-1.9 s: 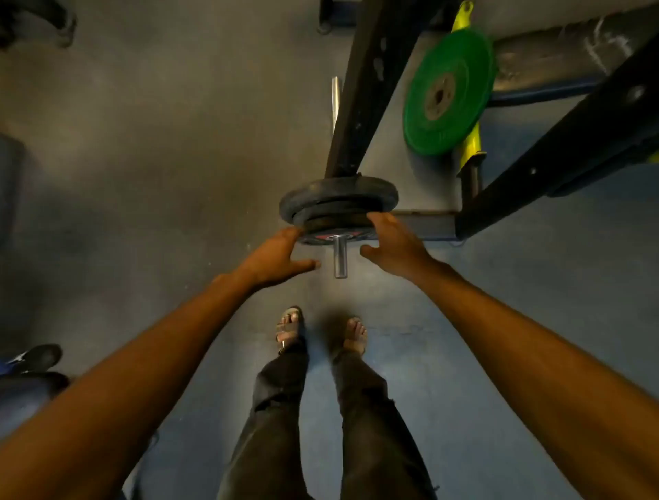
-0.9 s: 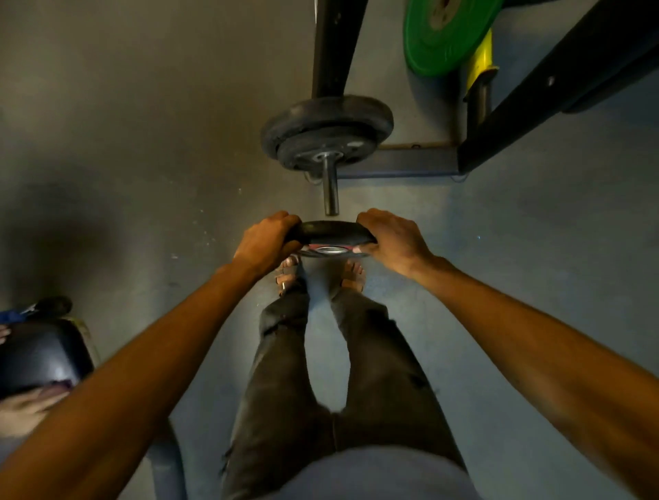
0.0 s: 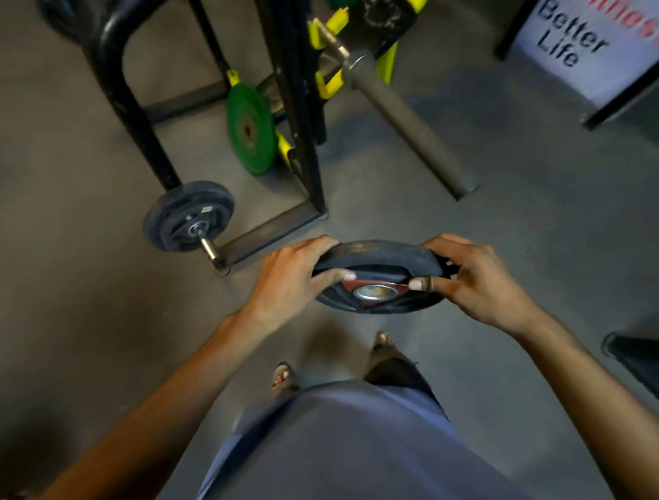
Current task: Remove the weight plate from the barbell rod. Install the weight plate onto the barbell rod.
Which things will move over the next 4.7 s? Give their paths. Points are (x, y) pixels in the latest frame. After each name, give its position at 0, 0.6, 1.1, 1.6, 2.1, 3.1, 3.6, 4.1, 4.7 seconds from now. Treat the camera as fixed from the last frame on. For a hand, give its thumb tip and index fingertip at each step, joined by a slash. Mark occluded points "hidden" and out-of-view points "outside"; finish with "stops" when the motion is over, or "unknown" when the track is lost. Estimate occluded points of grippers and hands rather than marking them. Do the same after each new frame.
black weight plate with red label: (380, 278) (489, 194) (454, 173) (434, 148) (379, 91) (361, 67) stops
black weight plate with steel hub: (195, 224) (195, 224) (195, 224) (195, 224) (195, 224) (195, 224) (195, 224) (192, 223) (206, 245)
left hand: (356, 272)/(342, 250) (490, 189)/(462, 175) (457, 176)/(435, 164) (421, 147)/(419, 161) (368, 69)/(353, 97) (265, 169)/(258, 174) (176, 226)/(167, 230) (180, 236)/(158, 224) (188, 249)/(183, 244)
right hand: (412, 279)/(415, 259) (533, 182)/(525, 167) (491, 158)/(486, 138) (473, 123)/(465, 132) (409, 58)/(407, 82) (276, 144)/(277, 136) (203, 211)/(207, 202) (206, 218)/(196, 199) (211, 226)/(202, 219)

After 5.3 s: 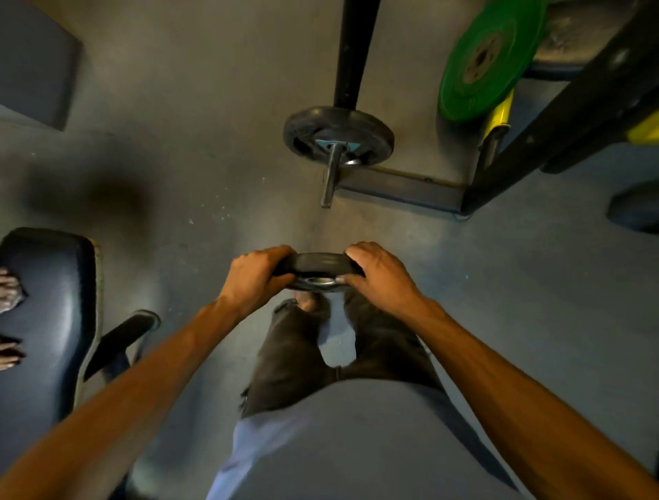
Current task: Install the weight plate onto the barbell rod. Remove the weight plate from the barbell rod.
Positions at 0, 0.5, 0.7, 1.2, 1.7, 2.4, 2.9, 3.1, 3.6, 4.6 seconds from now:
black weight plate with steel hub: (320, 271) (406, 399) (499, 494) outside outside outside outside outside outside outside
left hand: (290, 274)/(294, 262) (372, 447)/(367, 386) outside/(473, 489) outside outside outside outside outside outside (264, 240)/(255, 222)
right hand: (339, 277)/(345, 261) (440, 471)/(466, 432) outside outside outside outside outside outside outside (294, 226)/(306, 198)

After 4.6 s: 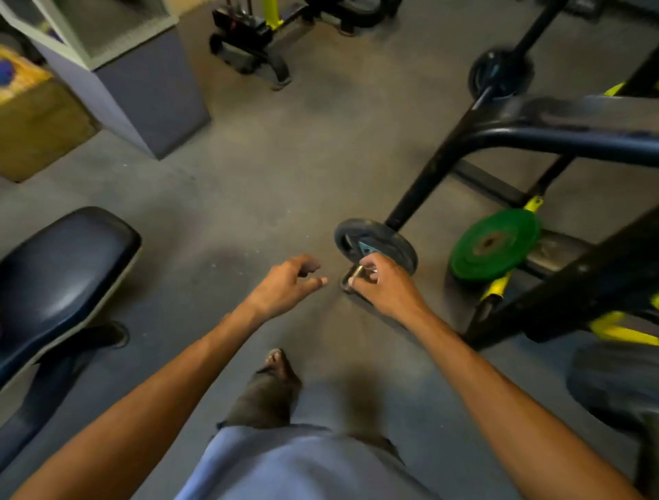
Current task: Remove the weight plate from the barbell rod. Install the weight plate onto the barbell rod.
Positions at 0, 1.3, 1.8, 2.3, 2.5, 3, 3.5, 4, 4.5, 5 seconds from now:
black weight plate with steel hub: hidden hidden (515, 51) (515, 51) (515, 51) (515, 51) (517, 52) (510, 61) (506, 70) (536, 35)
left hand: (326, 281)/(320, 268) (358, 19)/(358, 21) outside outside outside outside (532, 27)/(536, 43) (529, 44)/(528, 53) (524, 58)/(522, 63) (556, 17)/(557, 21)
right hand: (348, 282)/(360, 268) (372, 24)/(381, 29) outside outside outside outside (522, 26)/(517, 40) (515, 36)/(513, 43) (506, 48)/(506, 54) (538, 15)/(536, 24)

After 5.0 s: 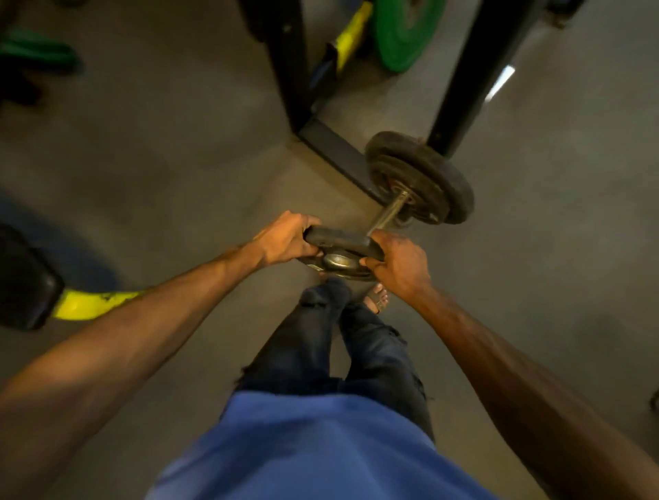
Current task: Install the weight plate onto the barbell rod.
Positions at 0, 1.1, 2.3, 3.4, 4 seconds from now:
black weight plate with steel hub: (341, 254) outside (6, 38) outside outside
left hand: (317, 256)/(317, 244) outside outside outside (66, 70)/(86, 46)
right hand: (364, 260)/(369, 241) outside outside outside (104, 85)/(152, 100)

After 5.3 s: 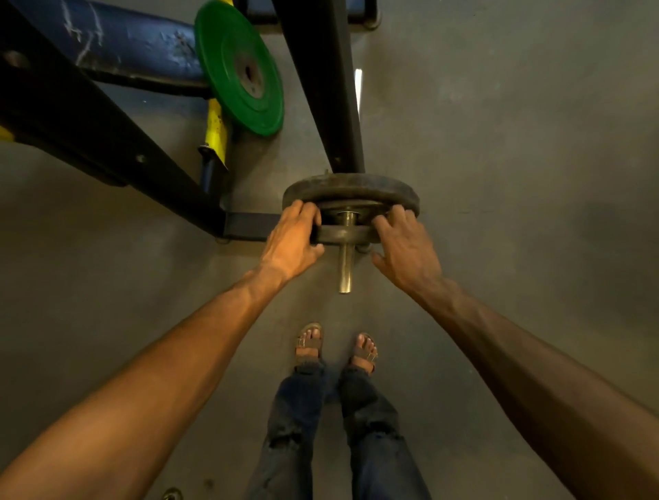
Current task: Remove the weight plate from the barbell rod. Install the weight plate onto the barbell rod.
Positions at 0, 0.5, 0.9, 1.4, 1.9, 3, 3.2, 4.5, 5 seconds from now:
black weight plate with red label: (347, 234) (342, 277) (270, 415) outside outside outside outside outside outside
left hand: (321, 246)/(318, 223) (319, 286)/(321, 271) (235, 441)/(235, 403) outside outside outside outside outside unknown
right hand: (374, 255)/(378, 226) (366, 286)/(360, 270) (295, 425)/(295, 401) outside outside outside outside outside unknown

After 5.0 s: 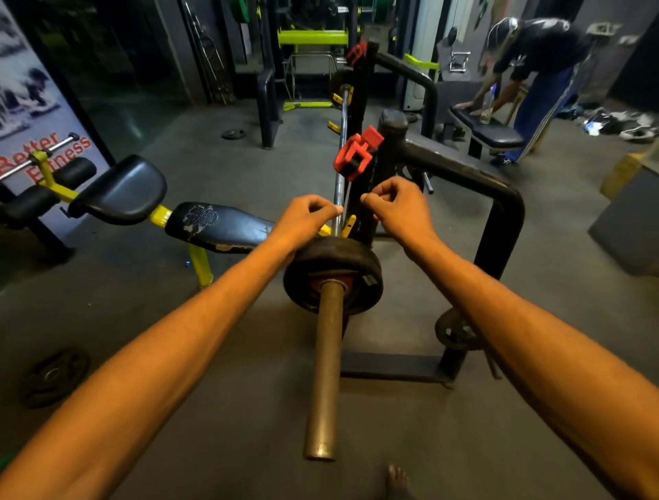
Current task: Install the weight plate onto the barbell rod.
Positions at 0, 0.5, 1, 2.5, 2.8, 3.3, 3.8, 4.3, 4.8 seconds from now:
red barbell collar clamp: (356, 155) (358, 153) (316, 167) (326, 417) (329, 376) (335, 295) (335, 292) (331, 290) (328, 289)
left hand: (341, 208)/(337, 214) (357, 121)/(353, 148) (313, 154)/(320, 158) (290, 442)/(289, 413) (304, 398)/(301, 381) (319, 303)/(316, 302) (321, 294)/(327, 307) (327, 280)/(330, 298) (317, 285)/(321, 305)
right hand: (364, 197)/(371, 198) (363, 152)/(378, 142) (324, 162)/(329, 148) (336, 452)/(335, 395) (343, 400)/(355, 386) (347, 311)/(347, 320) (355, 292)/(342, 306) (329, 278)/(331, 292) (322, 284)/(334, 293)

